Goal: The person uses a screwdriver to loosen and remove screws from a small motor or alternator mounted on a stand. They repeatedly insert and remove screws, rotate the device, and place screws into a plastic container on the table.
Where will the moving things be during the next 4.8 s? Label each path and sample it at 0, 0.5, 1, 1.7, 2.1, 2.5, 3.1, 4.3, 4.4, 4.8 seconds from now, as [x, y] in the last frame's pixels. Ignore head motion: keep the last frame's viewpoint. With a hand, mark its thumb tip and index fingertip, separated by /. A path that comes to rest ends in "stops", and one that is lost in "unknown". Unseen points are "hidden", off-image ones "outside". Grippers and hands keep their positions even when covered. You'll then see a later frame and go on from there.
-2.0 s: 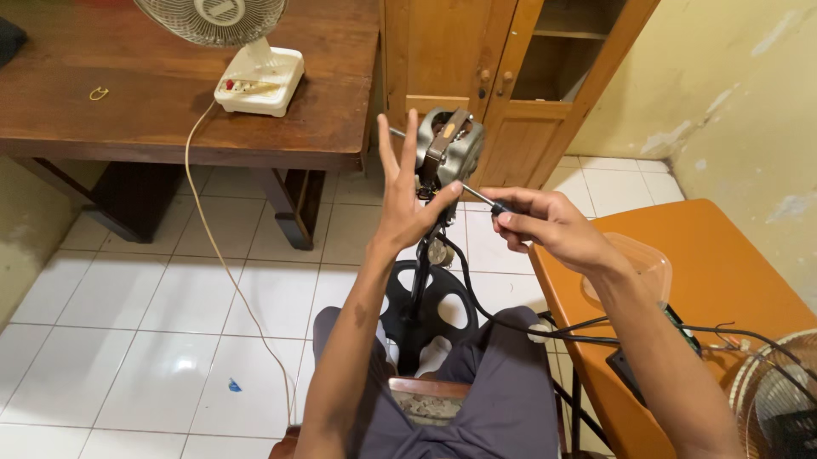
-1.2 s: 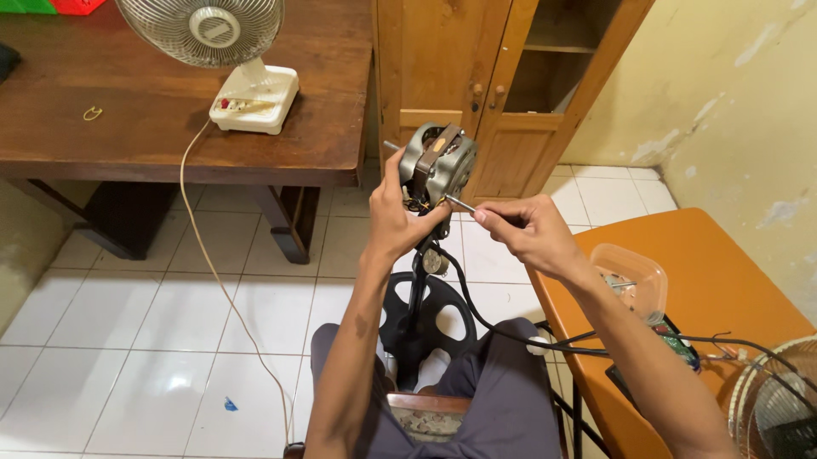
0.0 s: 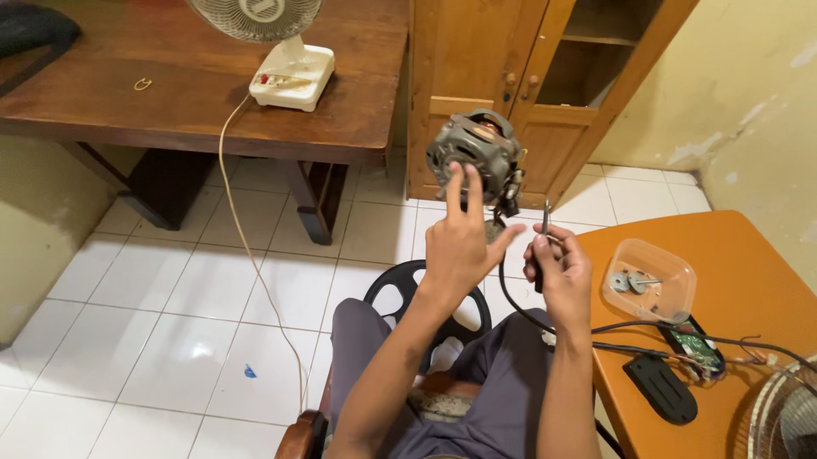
gray metal fan motor: [476, 156] [480, 149] [480, 169] [466, 179] [472, 178] [482, 175] stops
black-handled screwdriver: [543, 245] [530, 233] [524, 200] [518, 216] [524, 211] [528, 206] [525, 208] [522, 175] stops
left hand: [524, 227]/[467, 164] [492, 156]/[481, 101] [493, 132]/[490, 116] [480, 141]/[489, 136] [496, 139]/[495, 141] [501, 146]/[498, 138] stops
right hand: [539, 239]/[535, 232] [529, 231]/[524, 213] [522, 201]/[523, 181] [520, 204]/[514, 198] [528, 196]/[519, 195] [531, 189]/[526, 190] [534, 184]/[523, 187] [513, 171]/[515, 173] [512, 173]/[517, 175] [511, 178]/[513, 172]

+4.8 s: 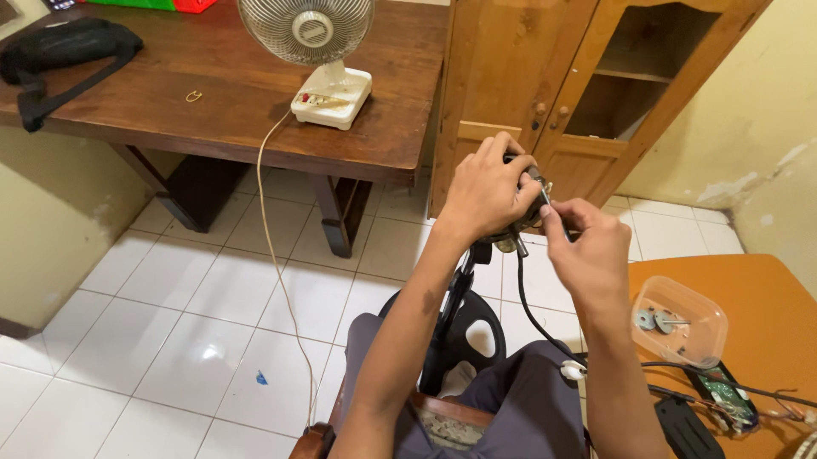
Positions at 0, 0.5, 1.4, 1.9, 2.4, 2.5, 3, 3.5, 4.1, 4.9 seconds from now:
black-handled screwdriver: [553, 212] [558, 242] [565, 238] [567, 237] [567, 234] [576, 242] [568, 239] [564, 236] [571, 240] [570, 243]
right hand: [547, 210]/[549, 204] [571, 239]/[546, 221] [556, 240]/[565, 215] [562, 235]/[561, 216] [571, 231]/[562, 213] [590, 235]/[568, 213] [576, 235]/[557, 213] [554, 236]/[556, 210] [562, 245]/[585, 215] [561, 249]/[578, 231]

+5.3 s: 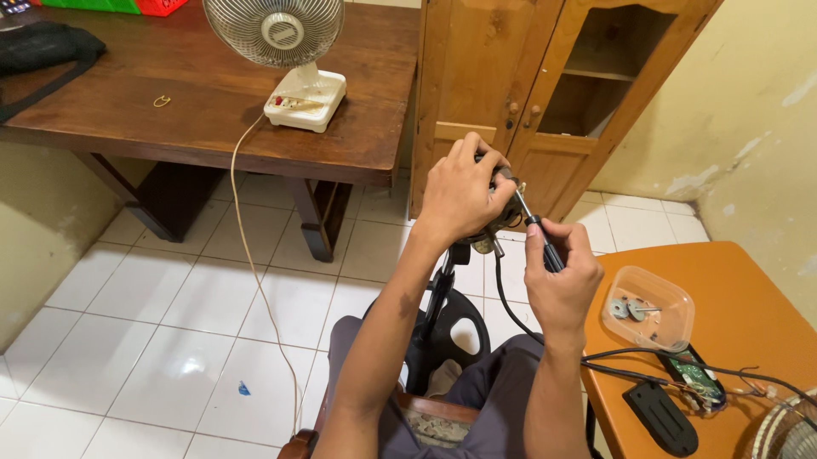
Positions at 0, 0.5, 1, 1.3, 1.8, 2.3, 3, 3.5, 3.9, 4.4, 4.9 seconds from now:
gray metal fan motor: [492, 203] [490, 204] [493, 204] [491, 204] [493, 203] [493, 204] [494, 205] [492, 206] [486, 204] [479, 203] [475, 204]
black-handled screwdriver: [537, 231] [539, 229] [545, 229] [541, 228] [541, 229] [543, 228] [541, 228] [542, 225] [539, 221] [543, 222] [535, 178]
left hand: [508, 180]/[502, 170] [506, 182]/[500, 172] [508, 182]/[501, 171] [509, 182]/[500, 170] [510, 182]/[503, 170] [514, 183]/[506, 171] [511, 184]/[504, 173] [504, 179]/[504, 173] [500, 171]/[504, 170] [507, 165]/[503, 162] [494, 159]/[484, 159]
right hand: [532, 226]/[542, 225] [533, 223]/[545, 217] [533, 221]/[561, 206] [533, 226]/[545, 213] [532, 233]/[546, 211] [529, 229]/[566, 201] [531, 224]/[558, 210] [529, 225]/[553, 213] [529, 226]/[544, 210] [528, 225]/[540, 210] [516, 177]/[514, 183]

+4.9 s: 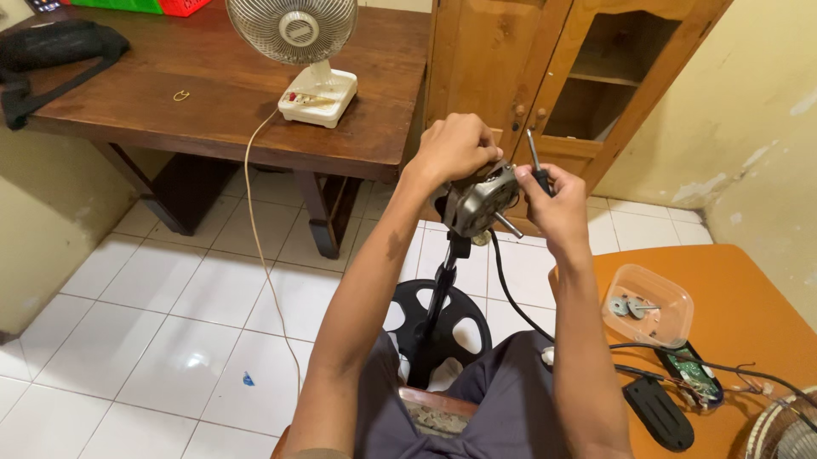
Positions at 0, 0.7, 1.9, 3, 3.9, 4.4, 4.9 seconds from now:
black-handled screwdriver: [539, 172] [533, 160] [530, 236] [543, 199] [539, 195] [545, 188] [543, 185]
left hand: [499, 153]/[489, 154] [500, 142]/[487, 155] [507, 172]/[510, 166] [500, 150]/[493, 162] [489, 154]/[490, 155] stops
right hand: [519, 171]/[517, 177] [513, 163]/[514, 176] [529, 219]/[516, 219] [535, 200]/[547, 194] [524, 185]/[529, 187] [524, 181]/[522, 175] [521, 183]/[523, 185]

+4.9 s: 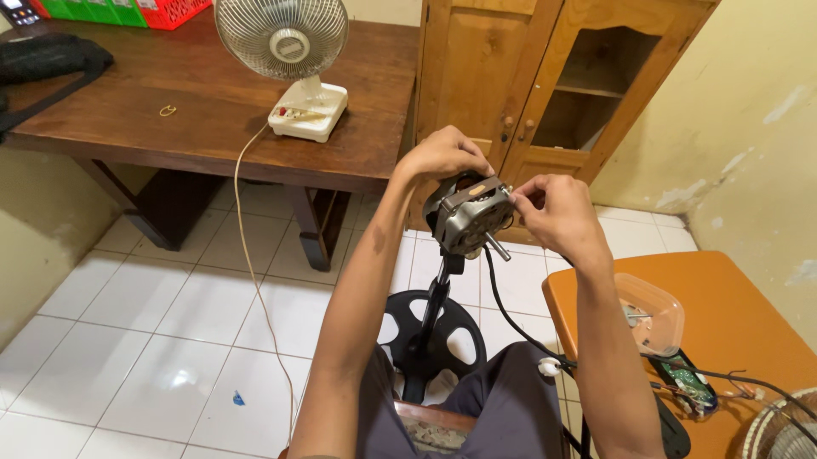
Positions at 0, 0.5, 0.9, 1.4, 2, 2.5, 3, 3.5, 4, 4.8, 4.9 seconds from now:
black-handled screwdriver: [536, 199] [533, 192] [534, 192] [537, 196] [539, 189] [532, 183] [530, 197] [534, 202] [546, 207] [520, 198] [520, 198]
long metal screw: [508, 190] [503, 185] [503, 185] [504, 185] [505, 181] [500, 175] [500, 176] [504, 177] [510, 181] [488, 185] [490, 186]
right hand: [515, 197]/[517, 199] [506, 187]/[510, 192] [505, 187]/[509, 187] [506, 188]/[507, 193] [511, 188]/[508, 173] [498, 174]/[504, 181] [502, 175]/[502, 184] [510, 174]/[511, 191] [524, 179]/[524, 196] [490, 185]/[490, 190] [492, 189]/[497, 190]

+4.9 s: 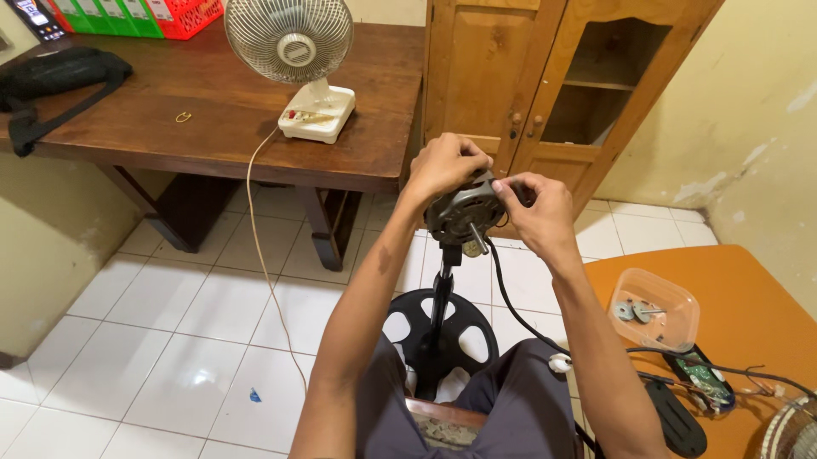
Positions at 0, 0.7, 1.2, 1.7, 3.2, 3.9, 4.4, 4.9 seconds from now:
black-handled screwdriver: [526, 195] [552, 208] [559, 228] [573, 239] [673, 327] hidden hidden hidden
long metal screw: [495, 184] [534, 144] [547, 158] [551, 180] [676, 272] [693, 285] [701, 301] [679, 308]
left hand: [488, 161]/[482, 163] [509, 143]/[516, 134] [532, 160]/[540, 146] [539, 183]/[545, 168] [661, 270]/[671, 260] [680, 280]/[689, 268] [690, 299]/[697, 288] [671, 300]/[676, 290]
right hand: [497, 186]/[503, 188] [558, 143]/[551, 137] [567, 161]/[570, 162] [563, 178]/[571, 177] [699, 264]/[673, 282] [709, 290]/[702, 291] [716, 304]/[713, 303] [692, 309]/[693, 318]

